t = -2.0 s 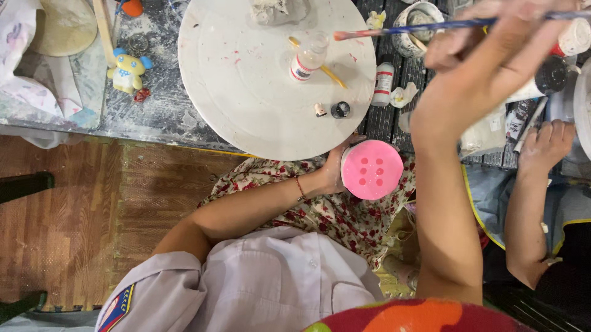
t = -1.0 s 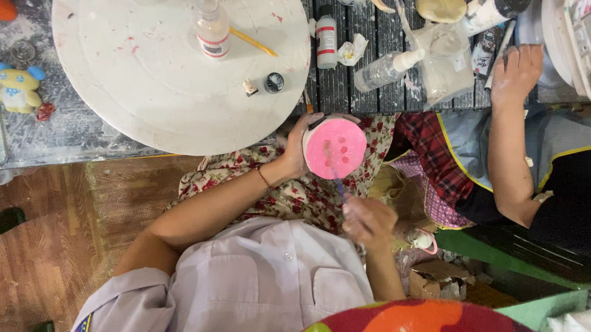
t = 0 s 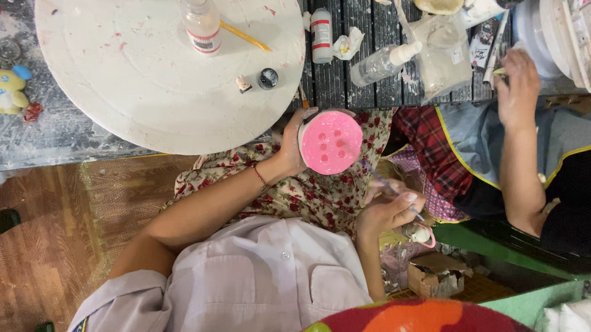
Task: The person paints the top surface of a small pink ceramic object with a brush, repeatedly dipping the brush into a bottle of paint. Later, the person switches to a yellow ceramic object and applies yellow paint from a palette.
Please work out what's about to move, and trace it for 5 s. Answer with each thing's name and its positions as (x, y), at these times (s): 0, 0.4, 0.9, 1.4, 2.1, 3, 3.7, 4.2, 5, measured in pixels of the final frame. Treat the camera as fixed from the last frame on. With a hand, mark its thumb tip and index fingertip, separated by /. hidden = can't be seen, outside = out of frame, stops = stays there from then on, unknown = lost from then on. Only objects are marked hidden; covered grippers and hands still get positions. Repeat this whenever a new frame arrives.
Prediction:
round ceramic piece with pink dotted top: (330, 142) (350, 153) (372, 162) (385, 165) (418, 178) (427, 184) (440, 184) (433, 175) (430, 169)
blue-handled paintbrush: (390, 188) (397, 194) (424, 215) (427, 226) (466, 231) (492, 219) (527, 204) (512, 162) (492, 140)
left hand: (311, 108)/(346, 117) (332, 122)/(365, 130) (358, 133)/(385, 139) (370, 138)/(394, 146) (407, 153)/(432, 159) (416, 160)/(436, 167) (425, 164)/(452, 171) (413, 157)/(440, 159) (409, 150)/(437, 153)
right hand: (413, 195)/(401, 188) (412, 220)/(410, 207) (442, 249)/(431, 229) (446, 253)/(437, 239) (476, 257)/(472, 244) (524, 222)/(509, 221) (561, 215)/(549, 210) (527, 166)/(519, 157) (522, 138)/(515, 132)

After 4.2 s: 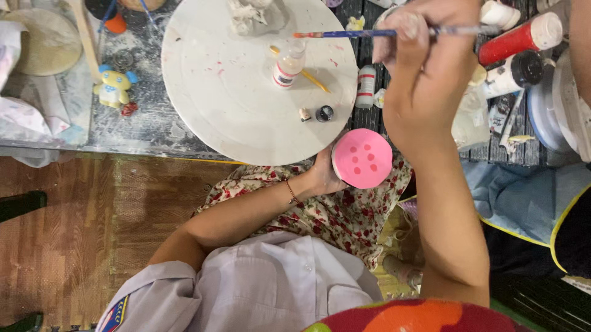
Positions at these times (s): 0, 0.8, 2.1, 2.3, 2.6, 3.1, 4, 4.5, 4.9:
round ceramic piece with pink dotted top: (362, 159) (357, 147) (350, 143) (347, 143) (347, 146) (356, 152) (387, 198) (394, 209) (393, 210)
blue-handled paintbrush: (392, 33) outside outside outside outside (456, 89) (405, 238) (415, 249) (409, 257)
left hand: (338, 128)/(373, 138) (331, 116)/(370, 128) (320, 110)/(361, 119) (317, 109)/(359, 120) (317, 112)/(360, 123) (333, 121)/(366, 131) (378, 170)/(405, 179) (384, 183)/(409, 192) (382, 184)/(405, 194)
right hand: (412, 28)/(410, 31) outside outside outside outside (516, 97)/(506, 88) (406, 257)/(406, 254) (416, 267)/(415, 256) (416, 279)/(409, 269)

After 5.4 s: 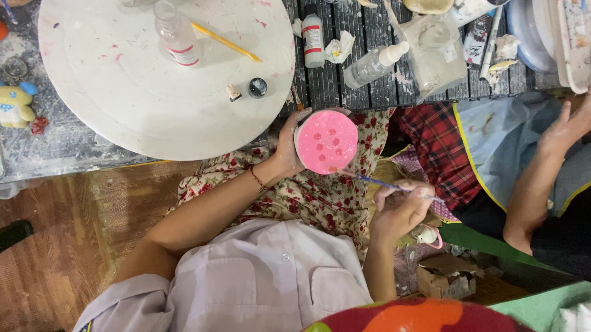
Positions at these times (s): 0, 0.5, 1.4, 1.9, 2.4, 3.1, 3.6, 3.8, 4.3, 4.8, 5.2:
round ceramic piece with pink dotted top: (326, 142) (329, 144) (323, 140) (324, 142) (327, 148) (330, 158) (327, 166) (326, 166) (324, 167) (329, 169) (337, 166)
blue-handled paintbrush: (386, 185) (393, 176) (404, 185) (404, 179) (405, 177) (410, 180) (417, 200) (415, 207) (411, 208) (415, 205) (419, 202)
left hand: (307, 108)/(344, 116) (311, 111)/(347, 119) (305, 108)/(341, 113) (306, 108)/(344, 115) (314, 112)/(355, 122) (321, 121)/(357, 133) (322, 128)/(362, 150) (321, 126)/(361, 149) (322, 131)/(356, 149) (321, 132)/(338, 146) (329, 140)/(358, 148)
right hand: (424, 190)/(409, 188) (424, 184)/(411, 182) (441, 189)/(425, 189) (441, 187)/(432, 186) (443, 181)/(428, 181) (450, 186)/(434, 184) (452, 215)/(440, 209) (451, 225)/(440, 219) (440, 232)/(435, 220) (447, 226)/(439, 214) (455, 220)/(445, 208)

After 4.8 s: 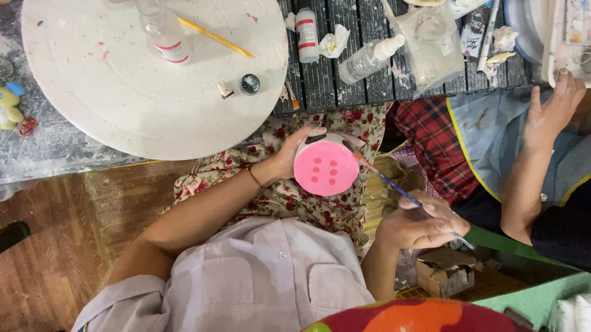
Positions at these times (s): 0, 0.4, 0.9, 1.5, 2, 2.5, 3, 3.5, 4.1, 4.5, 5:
round ceramic piece with pink dotted top: (326, 165) (334, 163) (343, 165) (343, 160) (340, 150) (333, 148) (331, 146) stops
blue-handled paintbrush: (414, 201) (418, 198) (427, 182) (413, 191) (365, 210) (356, 214) (361, 219) (371, 211) (372, 210) (383, 212) (386, 201)
left hand: (317, 128)/(336, 142) (326, 136)/(355, 144) (340, 149)/(364, 148) (337, 138)/(360, 137) (328, 127)/(346, 123) (320, 123)/(336, 118) (309, 118)/(334, 110) (306, 117)/(331, 110) (297, 120)/(321, 112) (300, 118)/(328, 118) (303, 116)/(338, 124)
right hand: (447, 223)/(439, 210) (455, 217)/(444, 204) (475, 191)/(447, 190) (420, 196)/(421, 195) (386, 234)/(392, 226) (380, 233)/(385, 223) (380, 233)/(384, 221) (395, 240)/(398, 222) (398, 231)/(397, 223) (405, 229)/(403, 221) (405, 210)/(409, 208)

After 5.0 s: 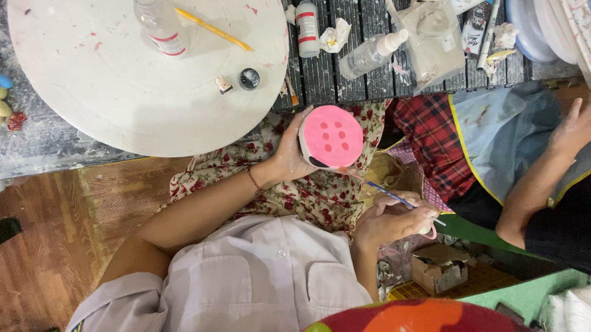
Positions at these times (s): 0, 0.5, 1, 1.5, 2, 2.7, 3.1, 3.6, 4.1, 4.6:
round ceramic piece with pink dotted top: (331, 137) (332, 140) (332, 145) (334, 149) (321, 126) (298, 101) (294, 98) (292, 97) (280, 103) (278, 102)
blue-handled paintbrush: (392, 196) (392, 190) (409, 191) (424, 186) (405, 79) outside outside outside (373, 96) (328, 163)
left hand: (307, 107)/(342, 115) (312, 106)/(346, 116) (316, 113)/(348, 123) (320, 113)/(359, 132) (299, 93)/(341, 97) (259, 69)/(311, 74) (250, 67)/(305, 72) (252, 67)/(299, 71) (246, 83)/(282, 59) (252, 92)/(275, 55)
right hand: (411, 204)/(415, 203) (434, 202)/(420, 194) (427, 192)/(438, 185) (460, 200)/(434, 198) (472, 84)/(451, 80) outside outside outside (416, 98)/(433, 86) (353, 192)/(367, 175)

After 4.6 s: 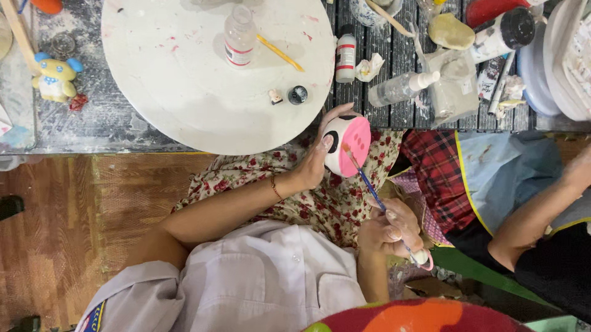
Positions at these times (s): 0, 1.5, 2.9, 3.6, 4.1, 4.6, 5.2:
round ceramic piece with pink dotted top: (346, 146) (347, 149) (342, 154) (343, 159) (345, 166) (347, 178) (347, 188)
blue-handled paintbrush: (379, 202) (381, 225) (379, 217) (385, 226) (407, 228) (423, 225) (431, 216)
left hand: (330, 135)/(347, 105) (329, 140)/(347, 109) (316, 131)/(342, 117) (324, 130)/(350, 137) (330, 136)/(361, 153) (339, 148)/(363, 161) (348, 153)/(372, 174)
right hand: (401, 232)/(414, 219) (413, 256)/(398, 223) (408, 238)/(397, 226) (387, 227)/(428, 249) (397, 220)/(437, 251) (458, 234)/(441, 228) (468, 223)/(455, 217)

